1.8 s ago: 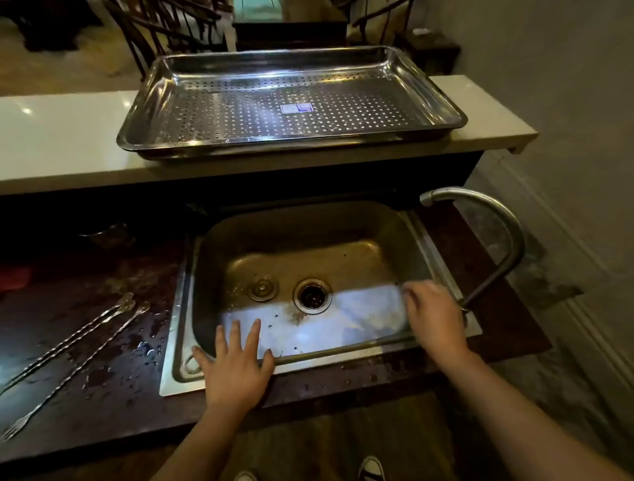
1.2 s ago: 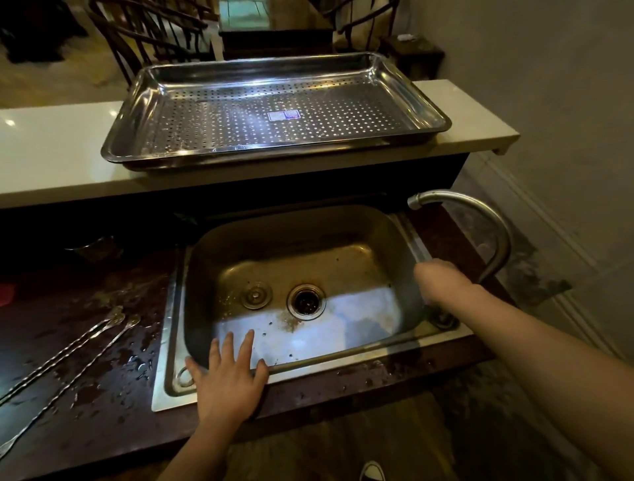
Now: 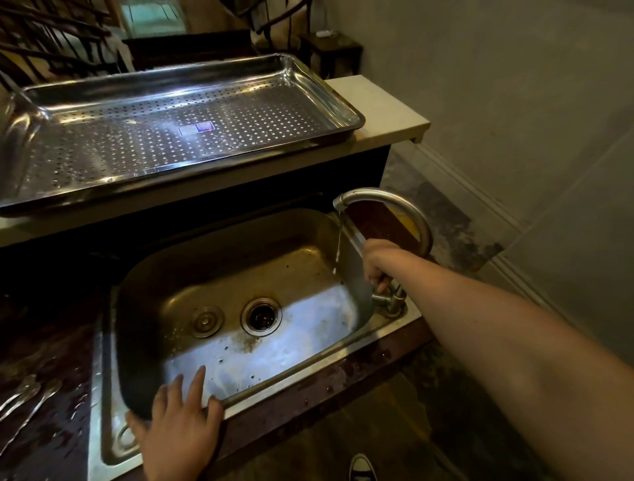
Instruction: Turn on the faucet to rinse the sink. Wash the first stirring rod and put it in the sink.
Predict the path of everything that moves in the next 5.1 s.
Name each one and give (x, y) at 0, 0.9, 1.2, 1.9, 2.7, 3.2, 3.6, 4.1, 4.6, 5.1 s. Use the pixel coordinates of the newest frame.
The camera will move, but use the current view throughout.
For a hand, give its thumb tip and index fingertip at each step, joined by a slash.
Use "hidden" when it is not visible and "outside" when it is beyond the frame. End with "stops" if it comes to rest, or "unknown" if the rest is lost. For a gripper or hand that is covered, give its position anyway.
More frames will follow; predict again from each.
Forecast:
twisted metal stirring rod with fork end: (20, 428) (20, 428) (20, 428) (20, 428) outside outside (91, 427) (213, 356) (269, 319) (280, 302)
left hand: (212, 392)/(201, 362) (212, 390)/(197, 361) (205, 396)/(183, 368) (65, 472)/(37, 457) outside (6, 470)/outside (142, 415)/(142, 398) (229, 367)/(234, 352) (266, 333)/(277, 320) (278, 313)/(286, 315)
right hand: (370, 281)/(372, 278) (353, 269)/(352, 263) (274, 328)/(278, 323) (167, 410)/(172, 392) (176, 389)/(184, 376) (177, 392)/(186, 378) (214, 339)/(207, 345) (278, 288)/(271, 301) (313, 284)/(311, 282) (322, 270)/(320, 269)

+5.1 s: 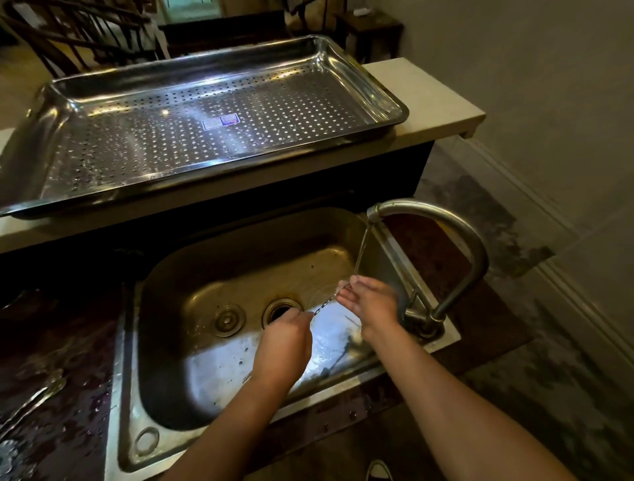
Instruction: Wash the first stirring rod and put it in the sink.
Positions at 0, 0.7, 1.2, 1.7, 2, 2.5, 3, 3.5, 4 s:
twisted metal stirring rod with fork end: (302, 322) (306, 316) (314, 314) (331, 300) (336, 295) (338, 294) (342, 284) (339, 286) (342, 279)
left hand: (300, 327)/(308, 330) (305, 318)/(314, 317) (316, 312)/(321, 307) (331, 302)/(336, 299) (334, 300)/(341, 294) (333, 299)/(346, 303) (348, 278)/(355, 286) (342, 282)/(350, 286) (351, 280)/(356, 271)
right hand: (350, 281)/(347, 280) (345, 283)/(350, 275) (346, 272)/(348, 270) (341, 274)/(338, 278) (341, 273)/(339, 273) (352, 263)/(348, 255) (356, 245)/(353, 245) (350, 254)/(346, 245) (352, 243)/(350, 246)

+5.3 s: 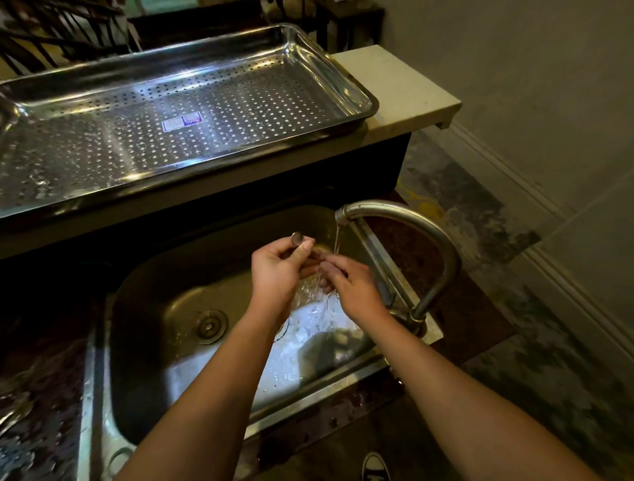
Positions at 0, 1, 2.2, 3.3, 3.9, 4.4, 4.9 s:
twisted metal stirring rod with fork end: (315, 263) (272, 259) (335, 262) (354, 228) (304, 299) (284, 301) (284, 276)
left hand: (308, 243)/(314, 242) (211, 262)/(215, 258) (301, 287)/(294, 285) (331, 259)/(338, 270) (270, 327)/(275, 331) (224, 323)/(231, 320) (188, 340)/(203, 337)
right hand: (322, 263)/(311, 254) (328, 246)/(326, 252) (322, 262)/(320, 267) (334, 252)/(338, 243) (338, 253)/(329, 263) (327, 271)/(328, 279) (321, 267)/(322, 276)

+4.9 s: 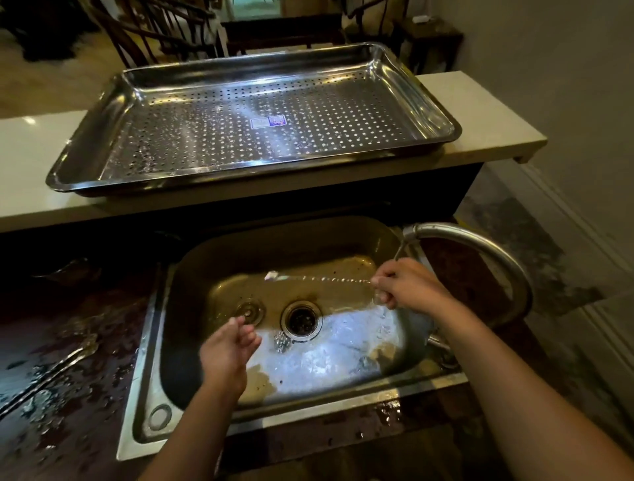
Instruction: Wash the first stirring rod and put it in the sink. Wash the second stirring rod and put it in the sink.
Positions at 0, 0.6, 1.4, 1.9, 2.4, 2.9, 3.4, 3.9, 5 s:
twisted metal stirring rod with fork end: (334, 280) (257, 339) (232, 337) stops
twisted metal stirring rod with fork end: (35, 390) (35, 390) (35, 390) (35, 390) (40, 394) (45, 396) (76, 393) (139, 371) (311, 341)
left hand: (236, 320)/(249, 321) (178, 402)/(176, 372) (179, 407)/(177, 378) (174, 402)/(171, 371) (28, 404)/(28, 403) (39, 394)/(36, 394) (71, 381)/(64, 386) (140, 352)/(138, 353) (313, 340)/(316, 344)
right hand: (373, 279)/(372, 288) (264, 363)/(266, 357) (234, 376)/(229, 372) (232, 397)/(244, 395) (230, 395)/(243, 394) (229, 395)/(243, 394) (230, 394)/(244, 392) (233, 395)/(245, 391) (334, 305)/(332, 311)

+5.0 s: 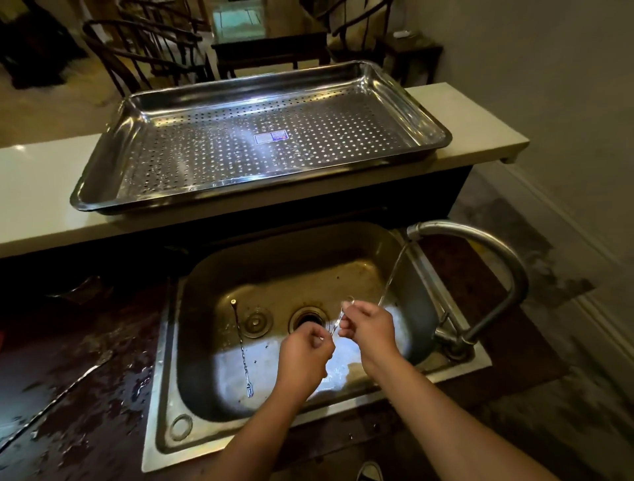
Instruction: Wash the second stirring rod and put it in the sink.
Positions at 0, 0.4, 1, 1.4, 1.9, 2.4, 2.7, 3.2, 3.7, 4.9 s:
twisted metal stirring rod with fork end: (322, 344) (337, 335) (351, 322) (351, 322) (352, 318) (350, 320) (351, 319) (363, 307) (368, 300) (390, 264)
left hand: (326, 340)/(330, 344) (345, 326)/(353, 331) (360, 312)/(366, 320) (360, 310)/(365, 317) (357, 307)/(367, 316) (357, 305)/(365, 316) (363, 296)/(366, 306) (371, 300)/(375, 306) (372, 293)/(379, 302) (391, 252)/(396, 256)
right hand: (344, 305)/(342, 311) (365, 303)/(364, 300) (379, 292)/(381, 287) (373, 292)/(378, 283) (386, 278)/(380, 273) (377, 286)/(377, 276) (371, 282)/(371, 278) (404, 265)/(392, 269) (389, 264)/(384, 265) (387, 267)/(378, 260)

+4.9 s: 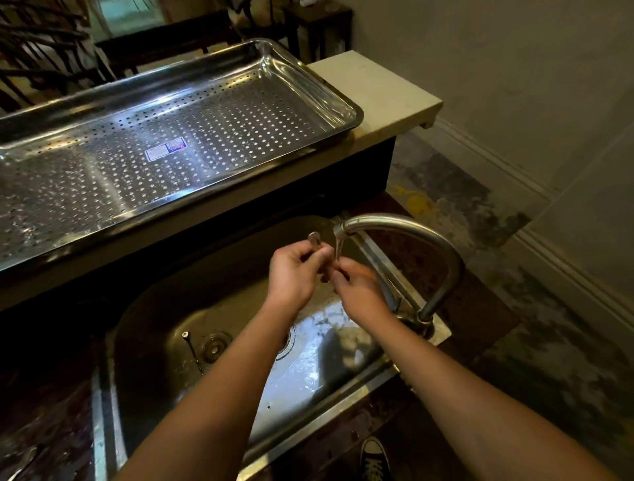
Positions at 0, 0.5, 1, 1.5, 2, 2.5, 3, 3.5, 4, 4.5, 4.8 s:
twisted metal stirring rod with fork end: (330, 264) (302, 265) (285, 268) (287, 281) (306, 278) (343, 270) (297, 288) (329, 275) (370, 266) (368, 264) (349, 268)
left hand: (328, 252)/(333, 256) (279, 243)/(286, 246) (238, 261)/(251, 254) (242, 287)/(252, 278) (265, 290)/(268, 283) (303, 284)/(314, 287) (252, 311)/(257, 309) (285, 292)/(285, 287) (340, 267)/(341, 264) (304, 263)/(312, 262) (312, 277)/(323, 288)
right hand: (330, 266)/(320, 260) (316, 275)/(312, 278) (335, 273)/(335, 261) (346, 262)/(330, 269) (357, 256)/(341, 259) (372, 247)/(363, 246) (317, 263)/(313, 268) (335, 261)/(336, 262) (350, 267)/(350, 264) (358, 260)/(361, 259) (346, 267)/(352, 257)

